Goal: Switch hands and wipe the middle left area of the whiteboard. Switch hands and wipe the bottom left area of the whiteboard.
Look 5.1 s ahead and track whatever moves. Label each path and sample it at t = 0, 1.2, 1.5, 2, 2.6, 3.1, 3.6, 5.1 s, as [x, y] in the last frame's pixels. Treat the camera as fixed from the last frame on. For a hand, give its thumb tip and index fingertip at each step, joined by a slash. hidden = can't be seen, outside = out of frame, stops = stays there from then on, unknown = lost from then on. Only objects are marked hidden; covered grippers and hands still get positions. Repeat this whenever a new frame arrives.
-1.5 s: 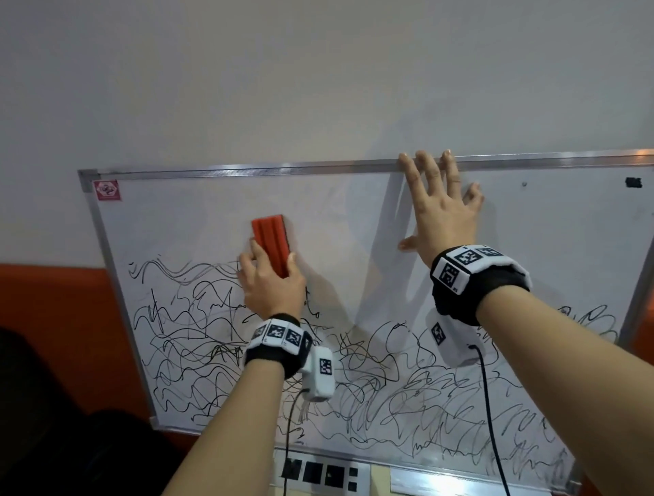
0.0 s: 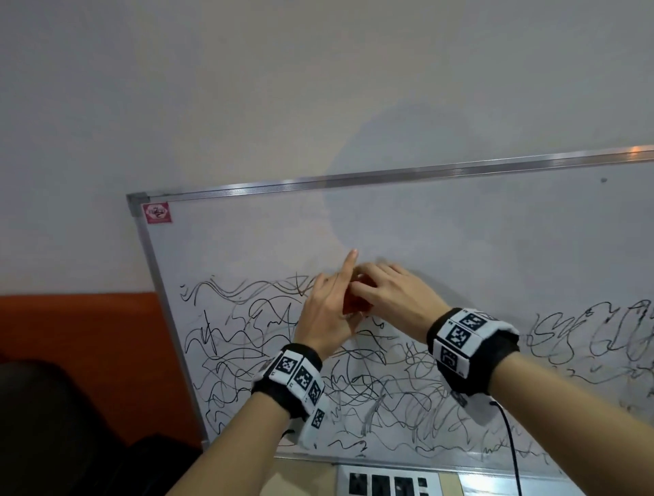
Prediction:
red whiteboard eraser: [357, 296] [406, 317] [390, 286] [382, 292] [360, 291] [343, 280] [356, 286] [346, 302]
left hand: [365, 312]/[349, 251] [337, 314]/[312, 239] [339, 314]/[312, 239] [332, 322]/[312, 241] [305, 321]/[311, 242] [299, 316]/[311, 242] [303, 321]/[310, 242] [305, 314]/[311, 242]
right hand: [376, 311]/[357, 288] [410, 323]/[386, 319] [395, 305]/[366, 287] [388, 315]/[360, 292] [367, 310]/[336, 292] [343, 299]/[319, 282] [357, 307]/[332, 289] [349, 320]/[321, 305]

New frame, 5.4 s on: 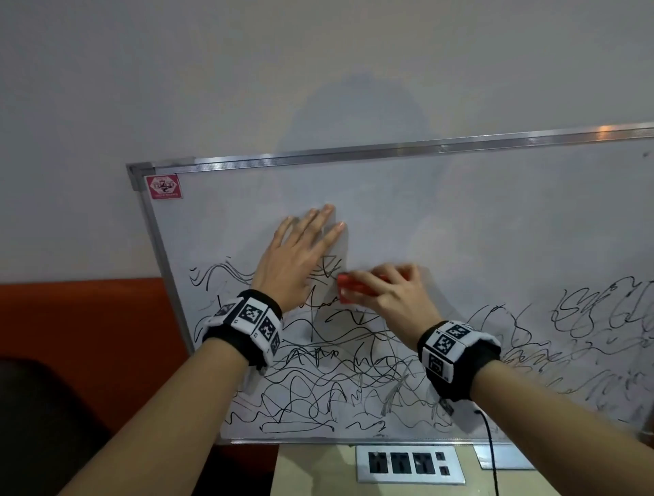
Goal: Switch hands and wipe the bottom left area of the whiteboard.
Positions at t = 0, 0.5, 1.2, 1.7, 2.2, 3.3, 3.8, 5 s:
red whiteboard eraser: [370, 285] [371, 267] [341, 273] [344, 240] [314, 260] [235, 280] [202, 252] [256, 270]
left hand: [304, 285]/[337, 220] [310, 290]/[335, 221] [185, 248]/[145, 242] [170, 247]/[166, 249] [171, 247]/[167, 253] [173, 254]/[169, 250] [170, 262]/[173, 255] [170, 268]/[173, 261]
right hand: [369, 305]/[341, 292] [373, 284]/[347, 268] [344, 287]/[315, 277] [352, 259]/[322, 240] [320, 274]/[292, 262] [251, 298]/[207, 286] [222, 271]/[182, 258] [271, 288]/[230, 274]

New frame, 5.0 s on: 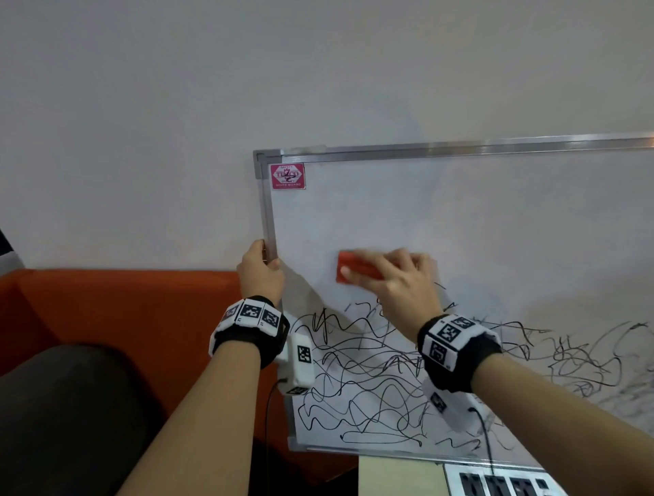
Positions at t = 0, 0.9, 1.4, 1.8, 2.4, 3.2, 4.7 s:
red whiteboard eraser: [368, 268] [449, 267] [459, 267] [412, 266] [366, 307] [310, 339] [334, 313]
left hand: [270, 262]/[273, 255] [270, 263]/[273, 253] [268, 263]/[273, 253] [269, 264]/[273, 253] [273, 267]/[273, 249] [275, 275]/[272, 254] [274, 275]/[276, 258]
right hand: [379, 289]/[343, 271] [450, 288]/[427, 269] [459, 283]/[439, 263] [412, 277]/[384, 266] [368, 326]/[349, 297] [313, 354]/[292, 341] [335, 329]/[323, 311]

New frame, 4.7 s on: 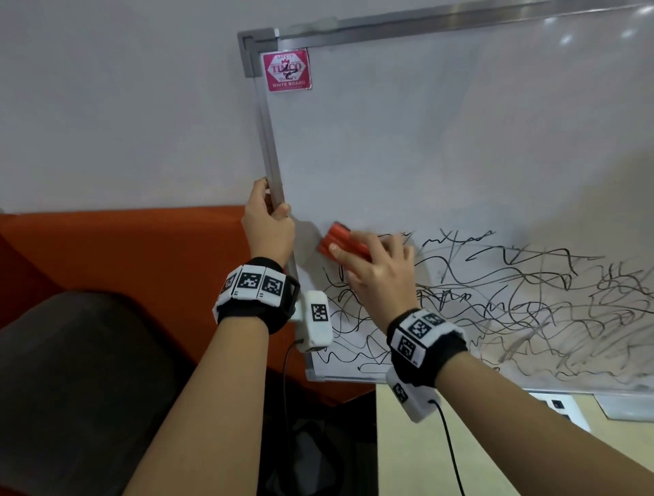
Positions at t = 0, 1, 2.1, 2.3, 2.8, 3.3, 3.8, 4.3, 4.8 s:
red whiteboard eraser: [349, 248] [344, 267] [390, 254] [392, 258] [396, 250] [416, 276] [433, 248] [444, 256] [449, 288]
right hand: [351, 265]/[337, 247] [340, 281]/[326, 268] [390, 268]/[374, 258] [388, 272]/[374, 257] [392, 266]/[386, 249] [412, 296]/[403, 276] [427, 263]/[420, 246] [437, 272]/[432, 253] [441, 303]/[438, 285]

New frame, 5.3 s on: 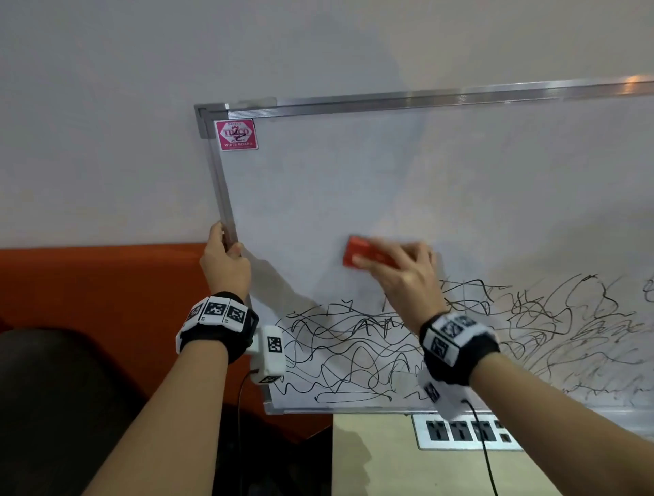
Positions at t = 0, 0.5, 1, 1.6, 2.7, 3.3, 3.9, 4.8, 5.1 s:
red whiteboard eraser: [374, 255] [367, 240] [401, 226] [426, 281] [500, 284] [510, 309] [546, 253] [588, 276] [593, 278]
left hand: [232, 248]/[227, 226] [233, 249]/[229, 228] [351, 264]/[355, 202] [363, 271]/[359, 209] [434, 285]/[444, 216] [432, 285]/[444, 217] [433, 285]/[443, 216] [535, 287]/[512, 226] [557, 284]/[511, 227]
right hand: [374, 269]/[358, 256] [368, 255]/[352, 239] [403, 241]/[387, 228] [436, 294]/[411, 285] [533, 303]/[484, 289] [523, 331]/[496, 308] [562, 270]/[542, 251] [598, 296]/[593, 271] [587, 302]/[606, 273]

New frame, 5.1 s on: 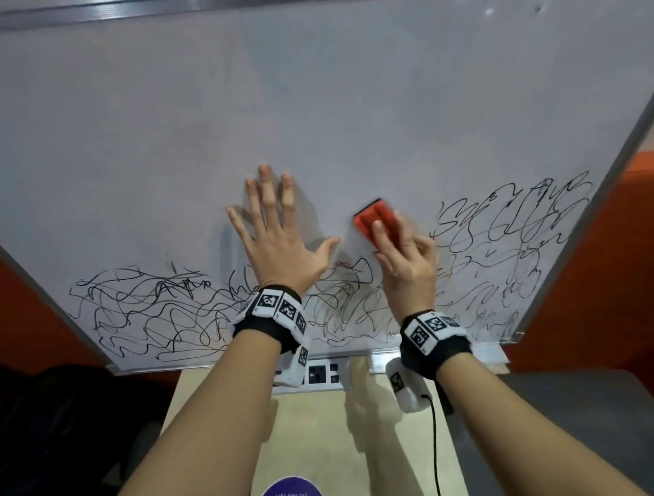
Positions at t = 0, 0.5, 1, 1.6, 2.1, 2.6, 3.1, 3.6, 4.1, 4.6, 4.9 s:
red whiteboard eraser: [381, 227] [433, 223] [452, 211] [435, 210] [469, 236] [462, 237] [486, 226] [557, 182] [590, 162] [585, 150] [570, 185]
left hand: [339, 235]/[280, 175] [335, 241]/[280, 178] [343, 244]/[281, 178] [371, 248]/[355, 165] [422, 239]/[393, 159] [418, 240]/[390, 162] [417, 239]/[395, 160] [413, 241]/[394, 162] stops
right hand: [384, 251]/[383, 221] [430, 244]/[437, 213] [436, 233]/[455, 196] [443, 232]/[434, 201] [484, 247]/[455, 233] [473, 252]/[445, 237] [502, 239]/[478, 223] [550, 208]/[561, 176] [577, 191]/[610, 154] [581, 180]/[597, 145] [549, 209]/[580, 173]

